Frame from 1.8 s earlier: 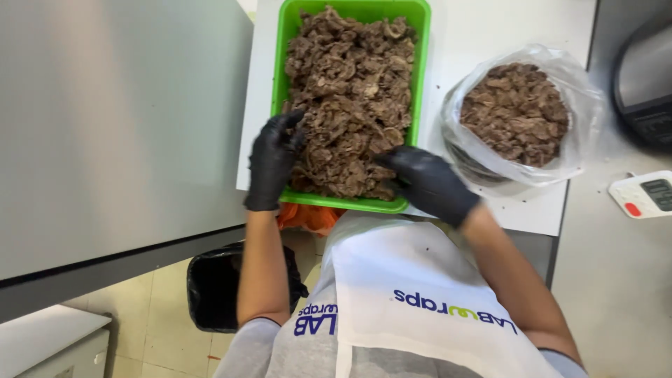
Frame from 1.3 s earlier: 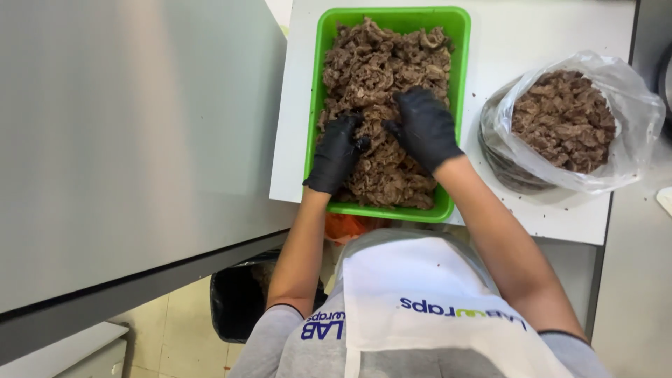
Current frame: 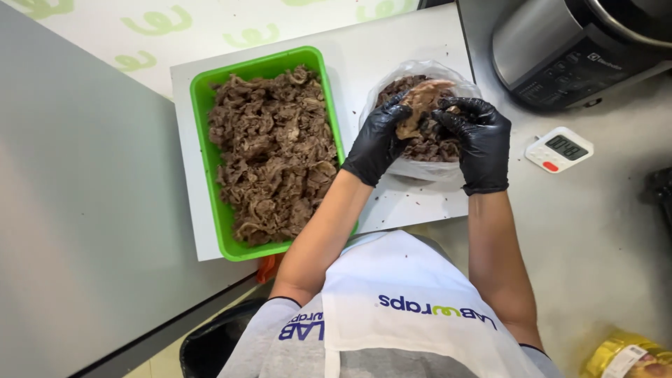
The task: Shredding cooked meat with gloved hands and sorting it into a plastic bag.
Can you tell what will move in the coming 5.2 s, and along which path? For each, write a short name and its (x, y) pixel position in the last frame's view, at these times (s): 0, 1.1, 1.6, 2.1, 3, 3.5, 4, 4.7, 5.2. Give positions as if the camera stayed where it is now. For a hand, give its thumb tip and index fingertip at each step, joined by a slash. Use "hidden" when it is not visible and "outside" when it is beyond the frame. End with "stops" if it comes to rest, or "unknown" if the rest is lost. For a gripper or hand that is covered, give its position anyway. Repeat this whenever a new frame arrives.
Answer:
long pointed piece of cooked meat: (420, 103) (443, 109) (433, 100) (425, 111) (410, 108) (385, 98) (431, 113) (420, 99) (444, 113)
left hand: (410, 107)/(412, 90) (431, 116)/(436, 97) (418, 111)/(413, 96) (425, 112)/(424, 109) (419, 120)/(408, 93) (379, 89)/(380, 82) (438, 122)/(428, 100) (399, 112)/(396, 89) (439, 115)/(437, 100)
right hand: (438, 114)/(451, 104) (441, 113)/(443, 96) (434, 107)/(440, 105) (427, 123)/(433, 113) (431, 124)/(438, 113) (449, 124)/(456, 118) (442, 126)/(455, 113) (434, 115)/(436, 108) (451, 113)/(456, 100)

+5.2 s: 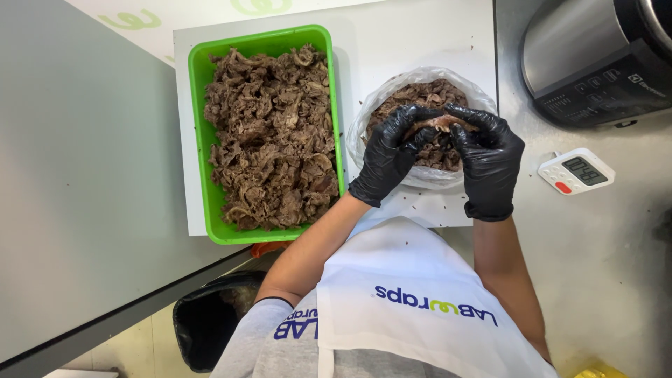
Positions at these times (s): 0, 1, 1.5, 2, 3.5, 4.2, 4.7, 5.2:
long pointed piece of cooked meat: (442, 124) (443, 113) (431, 130) (425, 126) (397, 116) (401, 114) (412, 119) (403, 118)
left hand: (437, 126)/(435, 110) (436, 134)/(441, 117) (417, 127)/(426, 118) (421, 122)/(439, 111) (390, 113)/(407, 98) (399, 114)/(399, 97) (429, 130)/(419, 113) (408, 131)/(401, 110)
right hand: (450, 124)/(457, 111) (447, 121)/(455, 112) (455, 123)/(456, 125) (432, 119)/(443, 108) (415, 128)/(421, 123) (413, 136)/(413, 120) (435, 131)/(445, 127) (436, 123)/(436, 108)

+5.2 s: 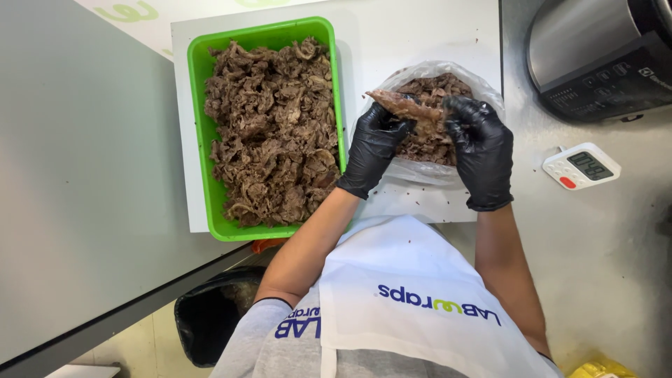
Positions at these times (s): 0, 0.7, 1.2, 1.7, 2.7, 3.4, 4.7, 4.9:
long pointed piece of cooked meat: (410, 110) (204, 292) (207, 349) hidden hidden hidden hidden hidden
chunk of cooked meat: hidden hidden hidden hidden (403, 89) (439, 119) (439, 116) (439, 112)
left hand: (414, 124)/(407, 102) (191, 278)/(195, 282) (213, 346)/(215, 344) (205, 220)/(218, 207) (398, 107)/(395, 70) (438, 128)/(438, 110) (438, 123)/(441, 104) (426, 114)/(426, 98)
right hand: (444, 116)/(444, 101) (459, 121)/(460, 116) (472, 113)/(476, 114) (456, 128)/(460, 142) (414, 133)/(429, 98) (425, 124)/(444, 102) (452, 122)/(456, 115) (451, 122)/(458, 124)

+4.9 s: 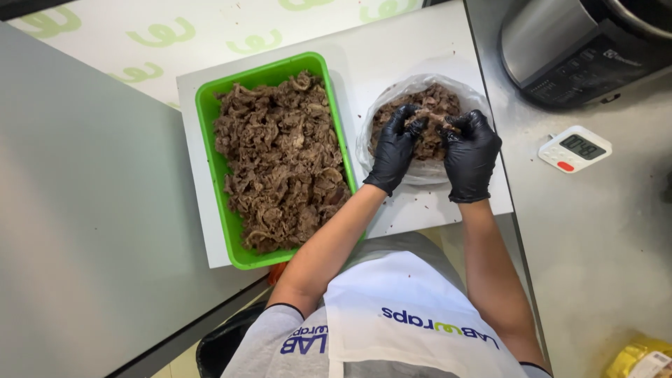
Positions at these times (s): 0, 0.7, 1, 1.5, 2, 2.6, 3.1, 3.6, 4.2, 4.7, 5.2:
small piece of cooked meat: hidden hidden hidden hidden hidden (413, 119) (439, 135) (438, 123) (417, 121) (430, 116) hidden
left hand: (420, 121)/(418, 107) (447, 124)/(440, 105) (420, 113)/(419, 98) (420, 109)/(420, 108) (415, 119)/(411, 103) (426, 124)/(416, 108) (423, 126)/(429, 105) (439, 132)/(440, 108) (421, 123)/(422, 108) (425, 121)/(424, 110) (428, 121)/(432, 99)
right hand: (444, 125)/(451, 125) (440, 125)/(449, 115) (436, 129)/(437, 120) (441, 150)/(434, 120) (444, 120)/(423, 103) (419, 144)/(431, 114) (436, 142)/(440, 130) (430, 130)/(445, 121) (434, 119)/(427, 117) (435, 115)/(428, 108) (452, 115)/(445, 101)

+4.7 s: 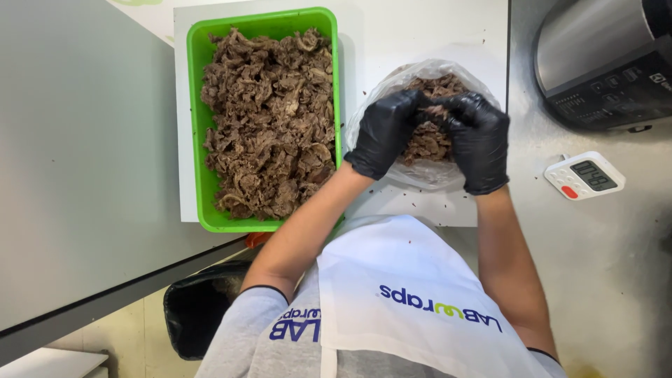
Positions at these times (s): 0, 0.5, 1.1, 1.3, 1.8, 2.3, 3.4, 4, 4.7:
fatty strip of cooked meat: hidden hidden hidden hidden hidden hidden (323, 126) (443, 119) (448, 107)
left hand: (427, 113)/(429, 101) (429, 115)/(439, 91) (429, 129)/(429, 122) (432, 135)/(437, 126) (417, 126)/(420, 115) (400, 159)/(406, 152) (320, 132)/(317, 101) (440, 136)/(437, 112) (439, 121)/(434, 102)
right hand: (438, 109)/(432, 101) (456, 112)/(452, 96) (429, 144)/(440, 132) (439, 131)/(442, 131) (432, 140)/(436, 144) (422, 196)/(416, 191) (334, 182)/(342, 145) (426, 124)/(430, 108) (448, 97)/(448, 95)

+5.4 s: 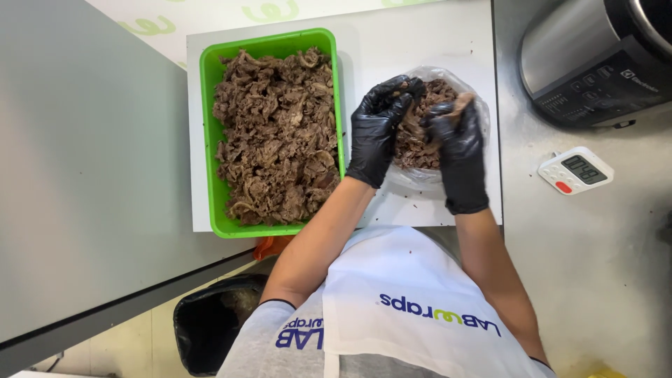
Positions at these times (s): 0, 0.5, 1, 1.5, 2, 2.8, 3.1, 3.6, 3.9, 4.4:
fatty strip of cooked meat: (454, 109) (451, 112) (436, 123) (426, 126) (442, 124) (430, 133) (428, 134) (435, 137) (433, 136) (435, 131)
left hand: (416, 92)/(408, 78) (415, 104)/(412, 88) (446, 132)/(439, 106) (431, 133)/(427, 115) (417, 117)/(416, 110) (426, 130)/(429, 123) (422, 124)/(424, 120) (433, 129)/(435, 112) (430, 128)/(430, 123) (422, 131)/(420, 123)
right hand: (436, 109)/(440, 104) (431, 109)/(448, 103) (421, 132)/(425, 112) (431, 130)/(428, 122) (451, 134)/(444, 126) (431, 130)/(433, 127) (433, 125)/(435, 124) (430, 127)/(428, 116) (429, 133)/(430, 120) (427, 137)/(432, 121)

